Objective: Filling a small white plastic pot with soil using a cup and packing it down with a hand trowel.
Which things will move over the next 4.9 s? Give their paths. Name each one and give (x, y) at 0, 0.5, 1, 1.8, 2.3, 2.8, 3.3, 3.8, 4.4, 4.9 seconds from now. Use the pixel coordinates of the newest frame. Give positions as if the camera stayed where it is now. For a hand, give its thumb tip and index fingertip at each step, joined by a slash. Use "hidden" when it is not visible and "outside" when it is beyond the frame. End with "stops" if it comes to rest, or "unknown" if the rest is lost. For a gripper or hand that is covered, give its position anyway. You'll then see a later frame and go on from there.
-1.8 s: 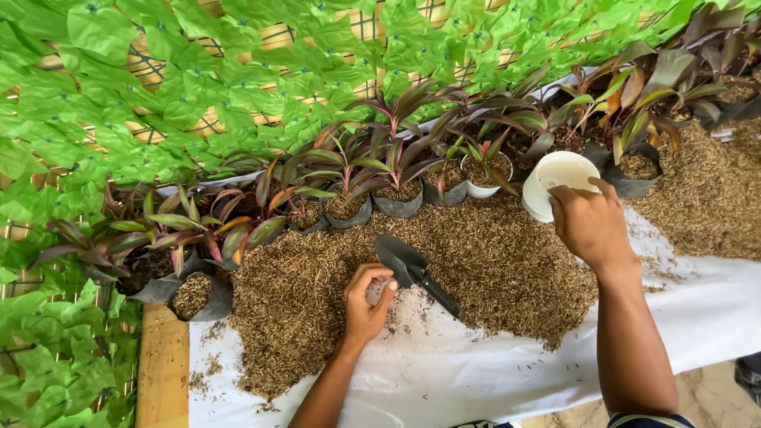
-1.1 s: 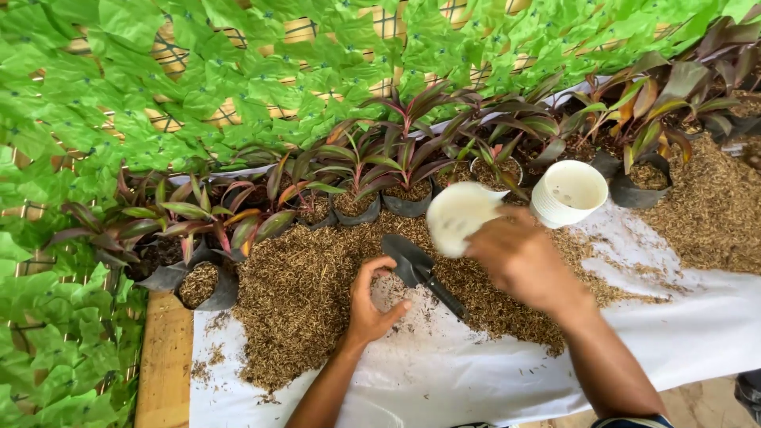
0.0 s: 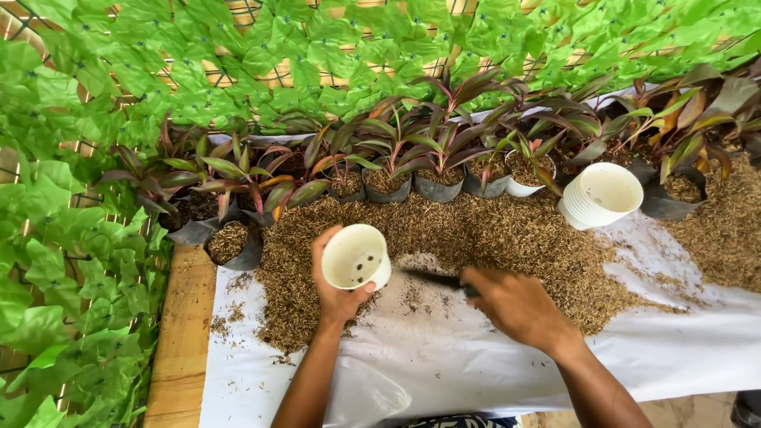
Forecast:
small white plastic pot: (356, 257) (332, 257) (340, 258) (340, 254) (344, 253) (374, 262) (423, 287) (424, 256) stops
black hand trowel: (449, 281) (382, 307) (420, 268) (401, 310) (446, 278) (436, 253) (458, 222) (457, 243) (451, 230) (440, 243)
left hand: (379, 288)/(338, 230) (345, 284)/(308, 232) (362, 289)/(318, 233) (352, 279)/(318, 229) (364, 283)/(324, 229) (388, 299)/(363, 236) (426, 320)/(415, 257) (445, 287)/(407, 224) (442, 280)/(413, 226) (440, 282)/(413, 228)
right hand: (472, 302)/(469, 293) (404, 313)/(395, 314) (428, 277)/(425, 276) (419, 318)/(413, 311) (461, 290)/(457, 289) (446, 259)/(449, 257) (474, 226)/(470, 229) (475, 240)/(470, 243) (454, 195)/(453, 226) (445, 196)/(453, 229)

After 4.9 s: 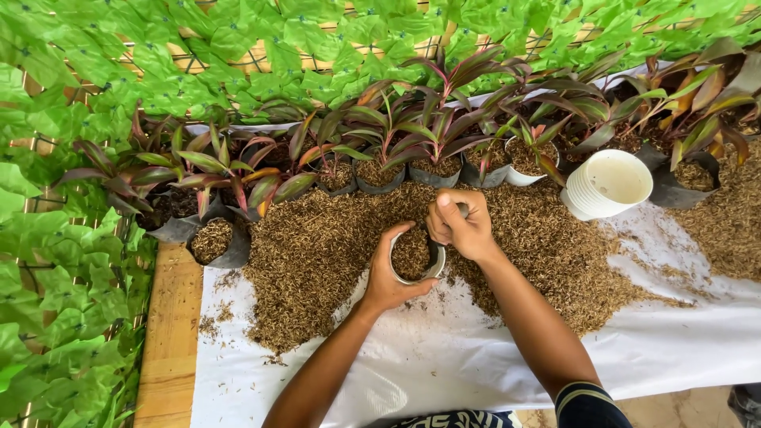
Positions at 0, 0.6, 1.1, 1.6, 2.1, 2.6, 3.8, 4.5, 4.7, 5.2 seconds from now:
black hand trowel: (435, 244) (444, 243) (435, 246) (441, 220) (437, 221) (441, 227) (431, 244) (436, 243) (427, 247) (424, 246)
right hand: (441, 194)/(450, 229) (447, 228)/(457, 261) (430, 227)/(431, 247) (433, 222)/(422, 230) (427, 225)/(420, 232) (421, 226)/(423, 239) (423, 261)/(408, 243) (427, 256)/(418, 244) stops

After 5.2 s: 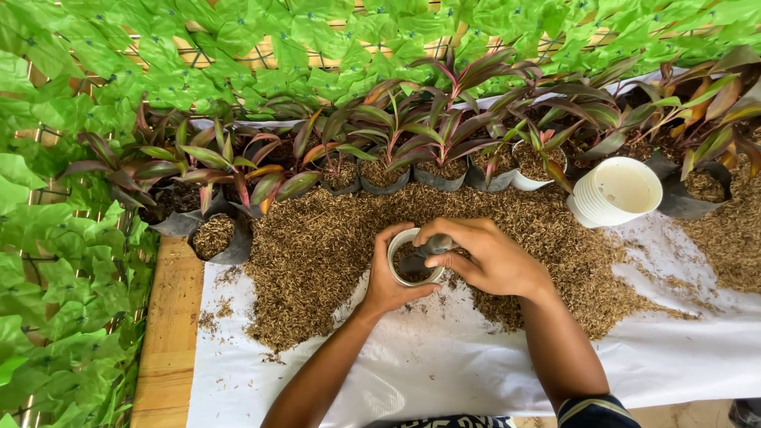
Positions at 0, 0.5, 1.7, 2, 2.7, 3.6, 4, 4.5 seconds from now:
black hand trowel: (428, 251) (428, 248) (436, 251) (432, 251) (421, 243) (433, 230) (439, 230) (443, 233)
right hand: (430, 260)/(417, 249) (430, 255)/(414, 252) (442, 251)/(410, 249) (437, 254)/(415, 252) (410, 264)/(413, 248) (412, 248)/(425, 232) (413, 245)/(433, 240) (412, 236)/(431, 239)

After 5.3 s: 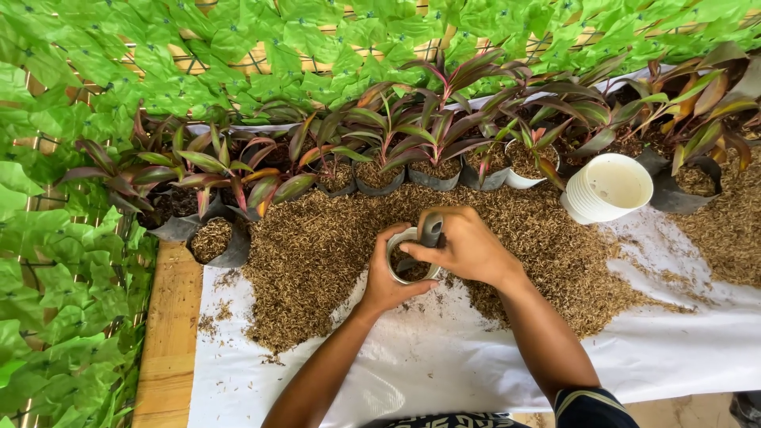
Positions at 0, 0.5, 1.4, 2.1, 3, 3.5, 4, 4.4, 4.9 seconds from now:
black hand trowel: (429, 235) (441, 227) (430, 234) (430, 231) (427, 233) (424, 236) (435, 250) (429, 253) (428, 249)
right hand: (401, 248)/(422, 249) (412, 234)/(432, 241) (401, 248)/(422, 247) (403, 247)/(423, 247) (400, 255)/(418, 246) (419, 246)/(423, 232) (440, 253)/(416, 256) (447, 256)/(414, 262) (424, 260)/(407, 252)

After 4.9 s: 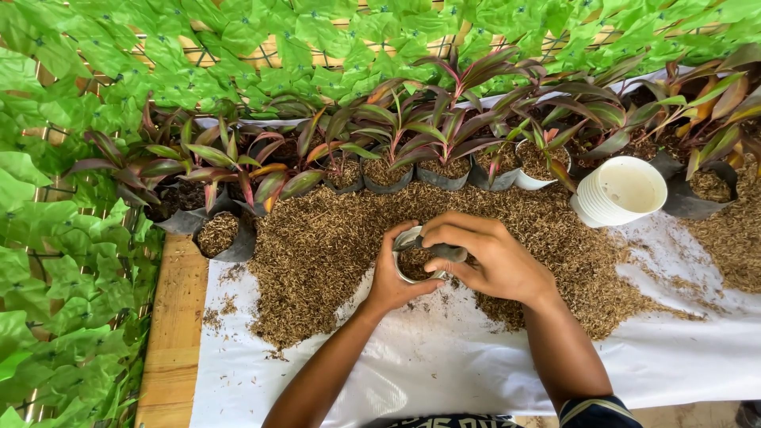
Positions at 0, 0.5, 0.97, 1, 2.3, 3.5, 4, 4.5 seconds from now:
right hand: (432, 260)/(415, 252) (429, 258)/(421, 246) (433, 254)/(420, 243) (433, 252)/(420, 241) (438, 258)/(428, 242) (423, 257)/(414, 250) (425, 256)/(414, 248) (436, 255)/(422, 256)

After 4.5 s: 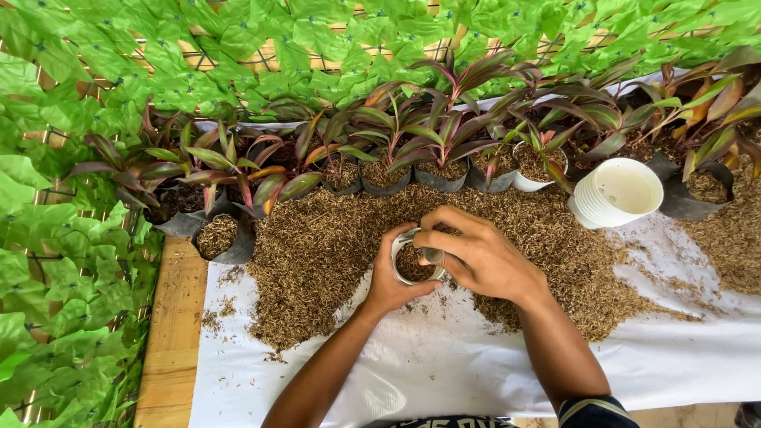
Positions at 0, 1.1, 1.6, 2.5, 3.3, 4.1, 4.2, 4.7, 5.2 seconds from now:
black hand trowel: (430, 252) (434, 239) (430, 246) (427, 236) (423, 238) (434, 248) (435, 246) (429, 254) (424, 252)
right hand: (433, 256)/(419, 257) (438, 250)/(421, 231) (435, 257)/(419, 242) (436, 244)/(423, 229) (427, 248)/(415, 236) (437, 255)/(421, 244) (438, 255)/(425, 242) (434, 258)/(424, 245) (425, 259)/(414, 246)

